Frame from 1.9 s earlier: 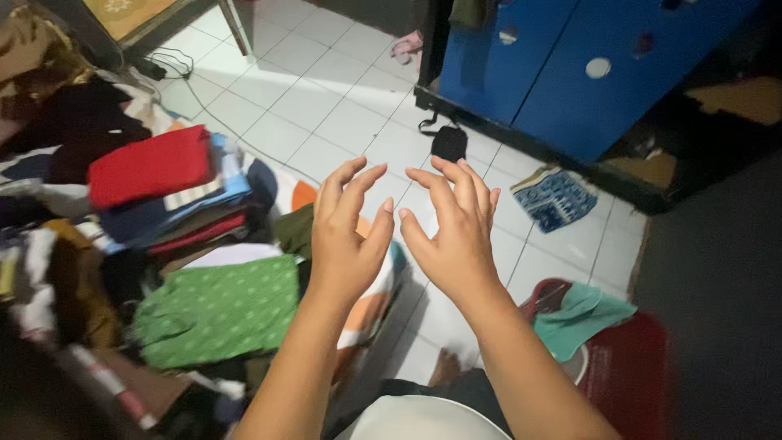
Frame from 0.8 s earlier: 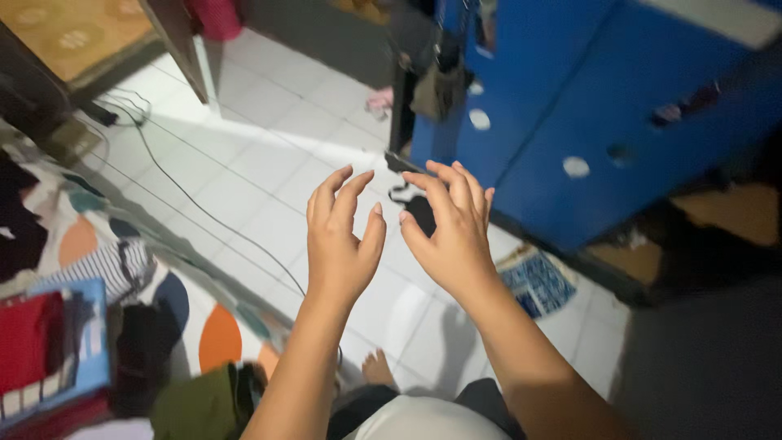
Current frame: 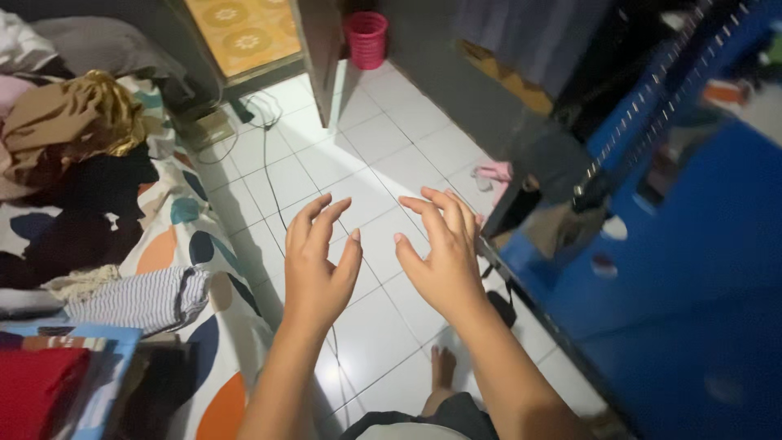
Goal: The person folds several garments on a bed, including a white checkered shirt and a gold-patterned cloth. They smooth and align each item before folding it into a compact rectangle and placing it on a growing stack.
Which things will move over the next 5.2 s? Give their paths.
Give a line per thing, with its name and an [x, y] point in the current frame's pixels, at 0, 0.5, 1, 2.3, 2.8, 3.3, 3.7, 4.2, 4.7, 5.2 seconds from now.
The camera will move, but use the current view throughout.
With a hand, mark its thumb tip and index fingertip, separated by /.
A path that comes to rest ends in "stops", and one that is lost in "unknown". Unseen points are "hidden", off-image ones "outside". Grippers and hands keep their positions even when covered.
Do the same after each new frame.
left hand: [356, 234]/[348, 202] [366, 156]/[351, 130] [317, 116]/[300, 94] outside outside outside outside outside outside outside
right hand: [398, 242]/[403, 204] [380, 165]/[373, 134] [333, 125]/[323, 99] outside outside outside outside outside outside outside

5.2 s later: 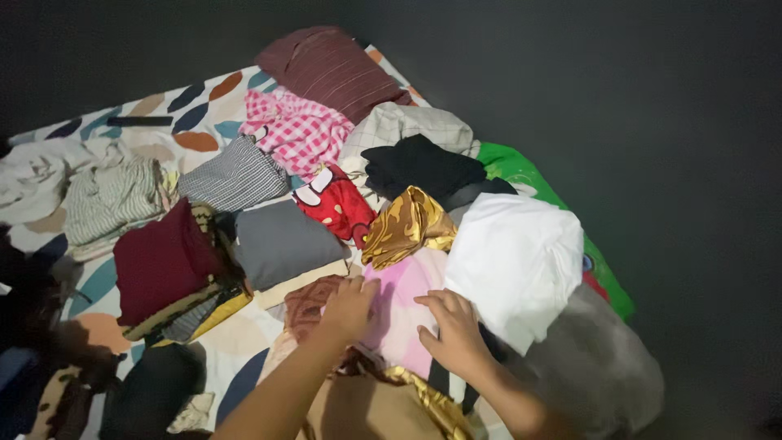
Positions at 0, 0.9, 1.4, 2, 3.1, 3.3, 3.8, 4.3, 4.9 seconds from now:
gold-patterned cloth: [407, 227] [389, 237] [257, 335] [59, 394] [284, 429] [257, 345] [225, 326] [227, 302] [320, 236]
left hand: [370, 311]/[377, 282] [368, 227]/[367, 222] [150, 319]/[155, 249] outside outside outside/[92, 389] [65, 390]/[79, 364] outside [131, 284]/[133, 260]
right hand: [421, 331]/[419, 300] [402, 255]/[403, 212] [282, 315]/[262, 239] [160, 220]/[149, 206] [342, 372]/[326, 364] [315, 248]/[318, 252] [328, 278]/[334, 215] [329, 211]/[322, 196] [498, 214]/[492, 202]

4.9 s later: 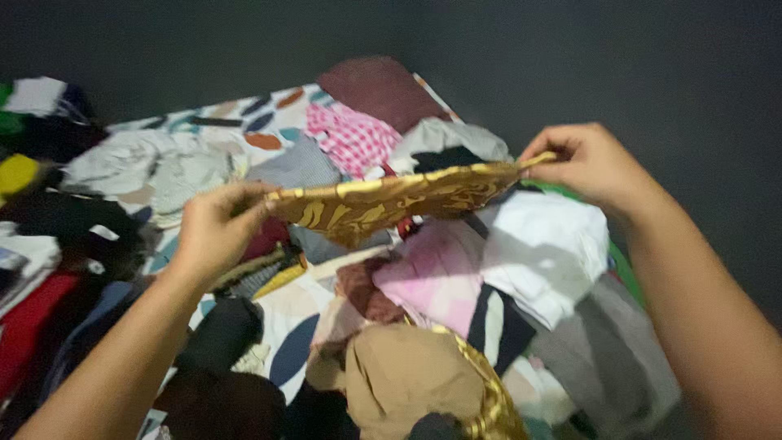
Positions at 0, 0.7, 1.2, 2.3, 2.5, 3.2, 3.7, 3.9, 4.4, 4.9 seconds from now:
gold-patterned cloth: [385, 202] [435, 303] [438, 280] [445, 276] [483, 299] [458, 237] [445, 301] [449, 301] [440, 297] [456, 297]
left hand: [270, 208]/[271, 194] [340, 297]/[348, 292] [399, 283]/[395, 262] [496, 297]/[502, 298] [487, 267]/[492, 260] [400, 278]/[414, 263] [396, 341]/[401, 321] [401, 287]/[401, 284] [397, 271]/[376, 270] [468, 278]/[464, 248]
right hand: [528, 173]/[523, 165] [526, 300]/[521, 299] [497, 281]/[499, 258] [531, 328]/[542, 323] [576, 297]/[574, 286] [508, 272]/[501, 264] [512, 323]/[509, 325] [506, 285]/[499, 288] [496, 278]/[501, 281] [491, 322]/[494, 328]

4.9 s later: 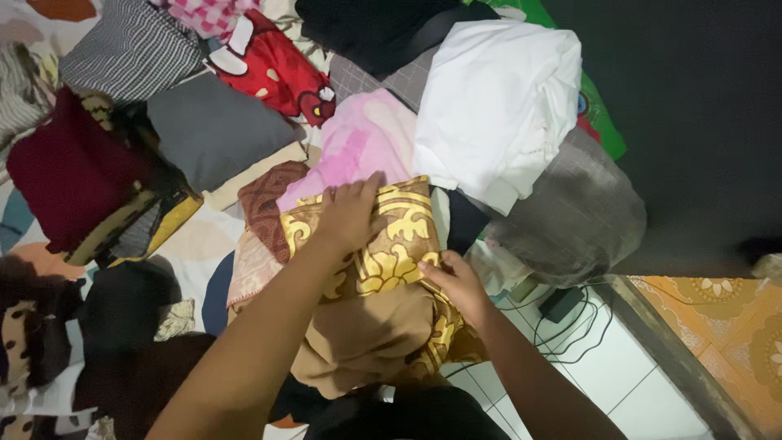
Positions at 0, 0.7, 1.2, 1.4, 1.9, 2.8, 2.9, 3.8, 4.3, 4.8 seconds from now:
gold-patterned cloth: [379, 242] [360, 245] [350, 247] [320, 260] [159, 392] outside outside outside outside hidden
left hand: [389, 220]/[379, 174] [296, 247]/[288, 249] [275, 249]/[260, 235] [217, 270]/[189, 244] outside outside outside outside unknown
right hand: [424, 264]/[432, 260] [419, 219]/[422, 226] [420, 221]/[413, 221] [398, 220]/[394, 227] [290, 300]/[291, 293] outside outside outside outside unknown

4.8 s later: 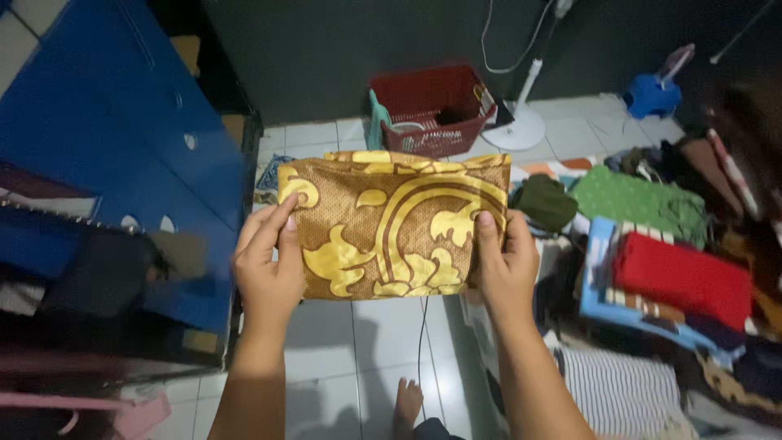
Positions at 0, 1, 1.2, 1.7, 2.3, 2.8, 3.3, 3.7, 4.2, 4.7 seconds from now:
gold-patterned cloth: [391, 226] [420, 55] [407, 34] outside outside outside outside outside outside outside
left hand: [290, 221]/[292, 196] [362, 35]/[367, 21] [351, 15]/[356, 2] outside outside outside outside outside outside outside
right hand: [485, 217]/[482, 221] [480, 59]/[478, 69] [465, 36]/[463, 46] outside/[460, 9] outside outside outside outside outside outside

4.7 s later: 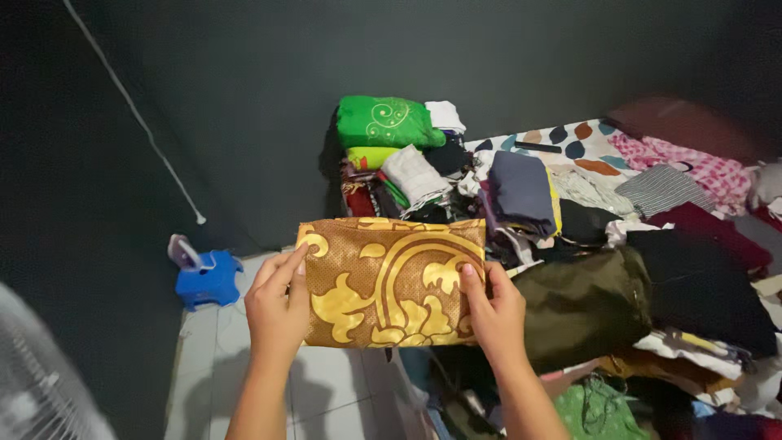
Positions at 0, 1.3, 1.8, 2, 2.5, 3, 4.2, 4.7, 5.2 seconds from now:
gold-patterned cloth: [391, 284] [387, 126] [401, 104] [406, 107] [422, 133] [427, 164] [430, 145] [417, 150] [417, 150]
left hand: [300, 266]/[304, 245] [346, 84]/[356, 75] [373, 62]/[381, 56] [382, 66]/[390, 61] [412, 91]/[419, 90] [417, 132]/[423, 122] [417, 118]/[425, 110] [439, 96]/[448, 91] [435, 109]/[449, 102]
right hand: [467, 271]/[464, 272] [416, 112]/[416, 118] [426, 93]/[427, 101] [430, 96]/[430, 105] [441, 126]/[442, 134] [449, 158]/[450, 167] [447, 136]/[452, 139] [443, 101]/[454, 97] [434, 118]/[449, 113]

